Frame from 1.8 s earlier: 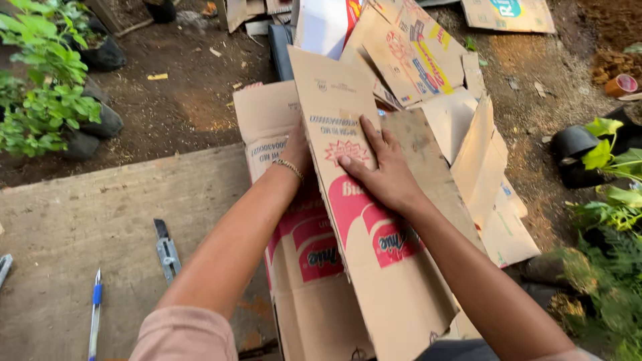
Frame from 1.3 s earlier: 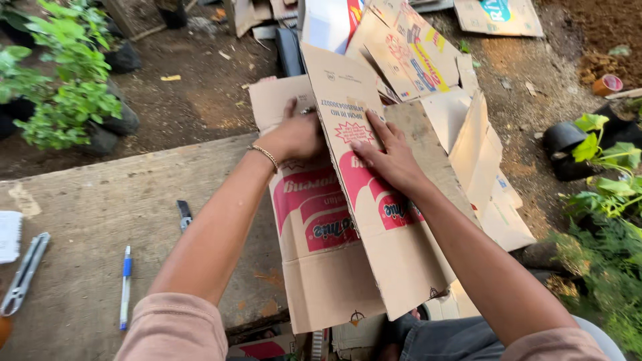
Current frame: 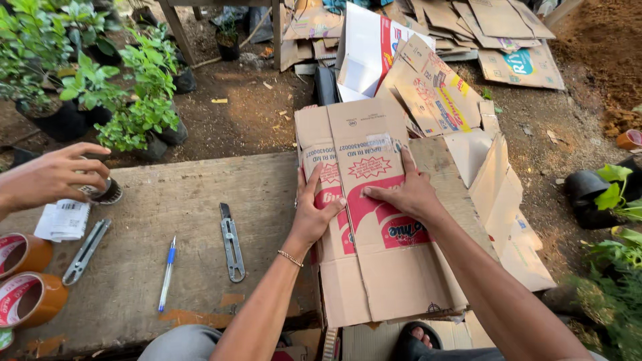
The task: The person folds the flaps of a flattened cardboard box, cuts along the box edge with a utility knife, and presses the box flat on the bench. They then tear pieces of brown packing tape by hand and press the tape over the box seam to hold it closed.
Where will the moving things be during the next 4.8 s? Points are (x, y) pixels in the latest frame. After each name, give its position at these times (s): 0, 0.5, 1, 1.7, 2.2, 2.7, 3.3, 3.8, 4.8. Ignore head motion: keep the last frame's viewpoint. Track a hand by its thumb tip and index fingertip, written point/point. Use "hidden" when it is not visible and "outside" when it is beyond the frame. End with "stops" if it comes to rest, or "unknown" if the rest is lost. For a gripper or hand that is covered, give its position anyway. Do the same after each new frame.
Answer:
brown cardboard box with red Indomie print: (371, 211) (366, 210) (362, 209) (381, 202) (370, 195) (377, 212) (382, 218) (382, 220) (374, 223)
left hand: (342, 203)/(319, 165) (344, 198)/(320, 164) (345, 199)/(321, 164) (373, 209)/(321, 190) (431, 269)/(359, 239) (428, 317)/(363, 275) (293, 164)/(285, 157) (307, 178)/(289, 179) (318, 189)/(304, 168)
right hand: (368, 196)/(411, 151) (356, 196)/(399, 152) (351, 192)/(393, 151) (340, 143)/(376, 130) (310, 187)/(312, 148) (317, 205)/(317, 164) (317, 214)/(317, 171) (310, 229)/(314, 175) (272, 308)/(277, 246)

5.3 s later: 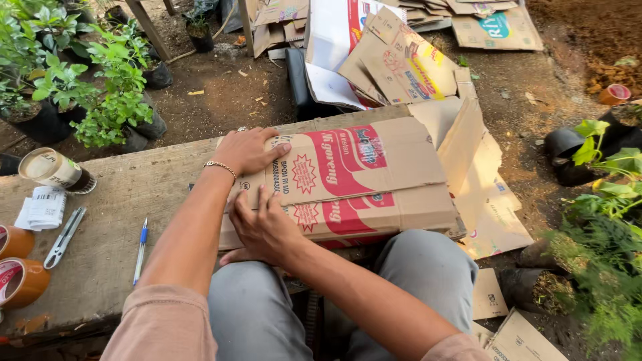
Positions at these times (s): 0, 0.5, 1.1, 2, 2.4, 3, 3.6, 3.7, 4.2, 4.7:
left hand: (289, 148)/(277, 133) (281, 156)/(269, 138) (326, 141)/(304, 145) (330, 153)/(322, 135) (330, 151)/(319, 132) (332, 157)/(320, 134) (336, 158)/(323, 136) (336, 158)/(323, 135) (339, 158)/(326, 134) (341, 162)/(319, 139)
right hand: (221, 263)/(238, 198) (353, 128)/(357, 104) (361, 144)/(366, 131) (388, 196)/(379, 156) (366, 233)/(382, 178) (350, 223)/(357, 175) (298, 233)/(298, 183) (267, 232)/(278, 184) (261, 228)/(271, 194) (283, 223)/(294, 222)

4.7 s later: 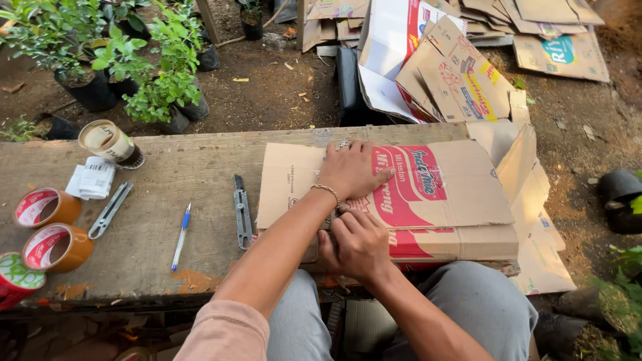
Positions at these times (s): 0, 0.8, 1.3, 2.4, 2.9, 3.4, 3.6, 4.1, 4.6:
brown packing tape roll: (57, 248) (57, 248) (57, 248) (75, 218) (349, 101) (357, 119) (364, 121) (381, 124) (381, 124)
left hand: (390, 173)/(368, 145) (374, 262)/(358, 183) (321, 207)/(319, 200) (94, 226)/(78, 218) (348, 110)/(349, 108) (356, 130)/(357, 126) (361, 133)/(361, 123) (362, 136)/(360, 127) (357, 132)/(358, 132)
right hand: (327, 229)/(338, 229) (341, 155)/(356, 140) (337, 160)/(361, 140) (340, 159)/(363, 141) (357, 159)/(359, 142) (370, 151)/(367, 149) (369, 149)/(377, 138) (373, 150)/(376, 148) (380, 155)/(380, 149)

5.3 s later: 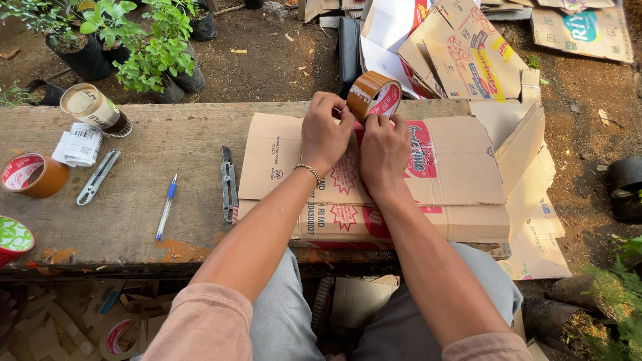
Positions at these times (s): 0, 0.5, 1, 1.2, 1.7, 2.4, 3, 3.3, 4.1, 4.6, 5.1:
left hand: (347, 109)/(344, 110) (355, 105)/(349, 95) (356, 105)/(350, 97) (355, 104)/(349, 96) (354, 104)/(348, 93) (356, 104)/(351, 95) (356, 106)/(353, 93) (358, 109)/(355, 104) (361, 106)/(356, 94) stops

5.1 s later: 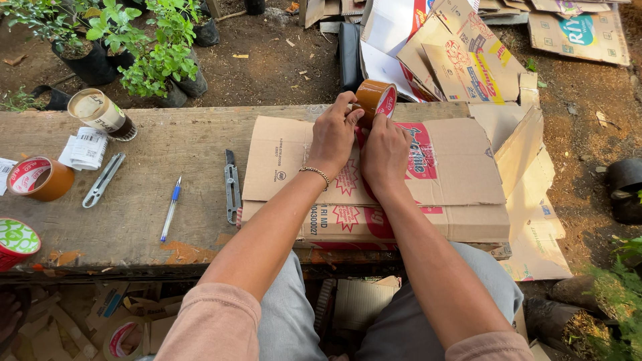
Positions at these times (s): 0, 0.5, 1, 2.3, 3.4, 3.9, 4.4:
left hand: (361, 109)/(354, 100) (360, 110)/(352, 97) (358, 112)/(358, 95) (361, 111)/(359, 101) (361, 112)/(361, 105) (359, 116)/(365, 98) (361, 121)/(366, 110)

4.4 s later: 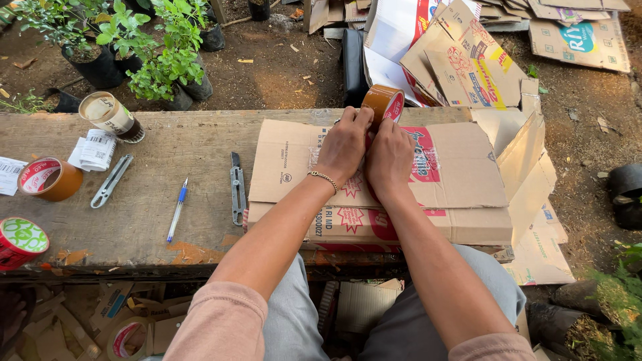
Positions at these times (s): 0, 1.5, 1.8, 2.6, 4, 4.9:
left hand: (365, 125)/(370, 115) (369, 127)/(378, 104) (369, 127)/(379, 104) (369, 128)/(380, 104) (368, 127)/(373, 102) (367, 128)/(373, 107)

